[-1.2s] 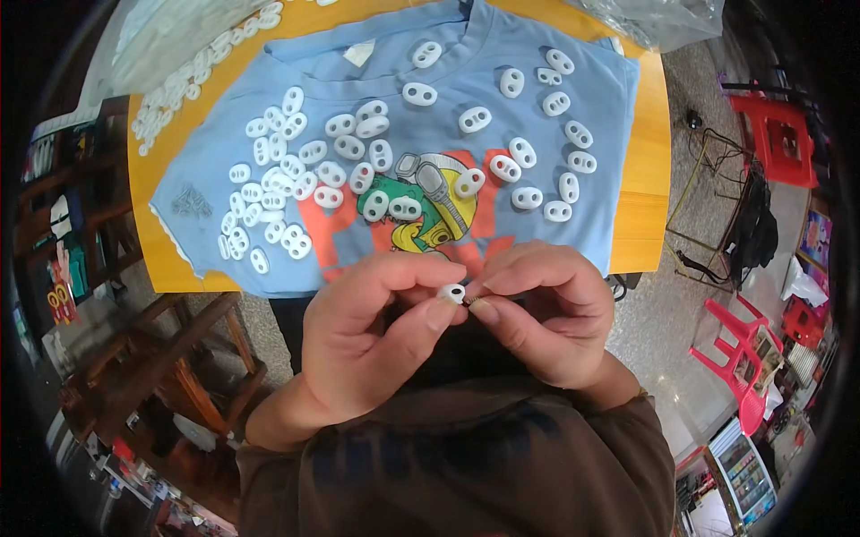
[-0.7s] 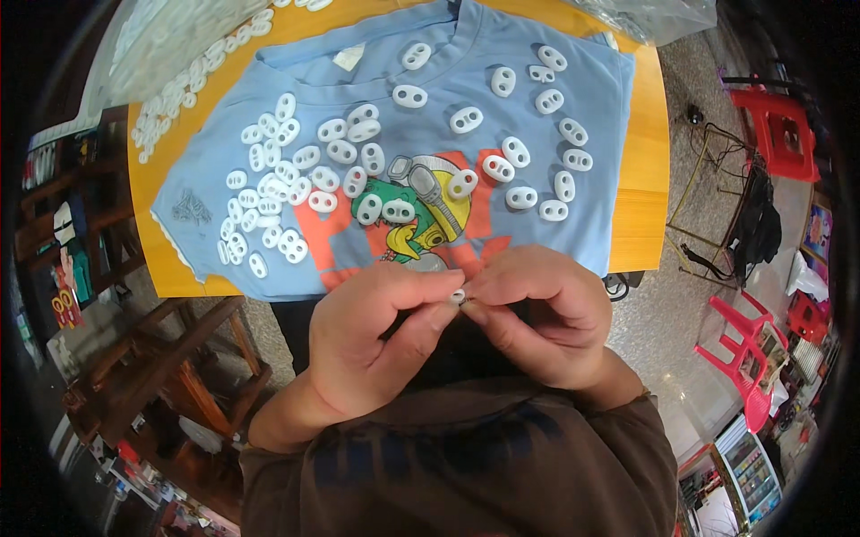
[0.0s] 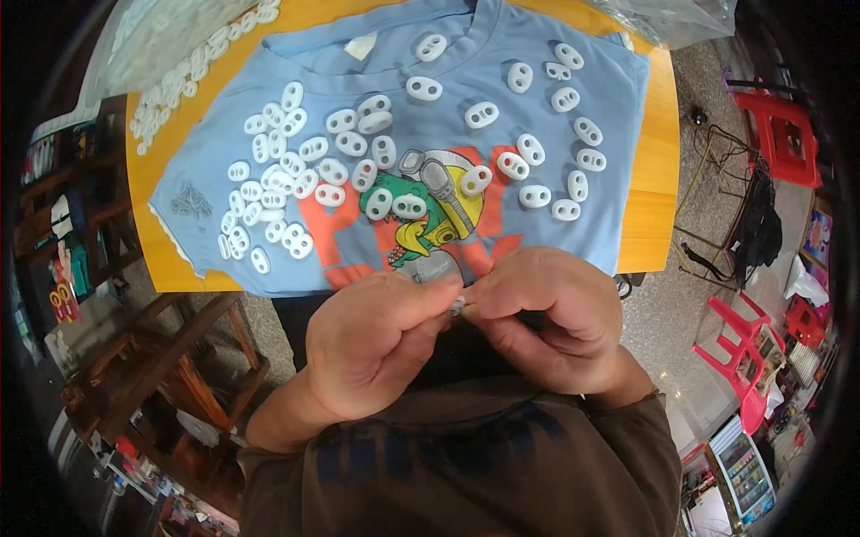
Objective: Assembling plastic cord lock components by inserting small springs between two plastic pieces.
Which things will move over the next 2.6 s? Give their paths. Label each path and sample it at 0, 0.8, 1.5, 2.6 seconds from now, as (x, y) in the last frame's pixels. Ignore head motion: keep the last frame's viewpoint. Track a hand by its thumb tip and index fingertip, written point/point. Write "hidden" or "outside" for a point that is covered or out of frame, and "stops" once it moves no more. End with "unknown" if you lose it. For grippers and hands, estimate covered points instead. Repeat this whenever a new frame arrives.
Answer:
small white cord lock plunger: (457, 306) (411, 288) (338, 294) (390, 304)
small metal spring: hidden (429, 293) (357, 292) (403, 288)
white oval two-hole cord lock shell: (476, 180) (476, 180) (470, 202) (426, 276)
left hand: (437, 312)/(455, 281) (393, 298)/(404, 265) (330, 303)/(325, 272) (392, 321)/(373, 277)
right hand: (486, 318)/(485, 307) (491, 289)/(496, 258) (512, 216)/(488, 184) (462, 286)/(426, 240)

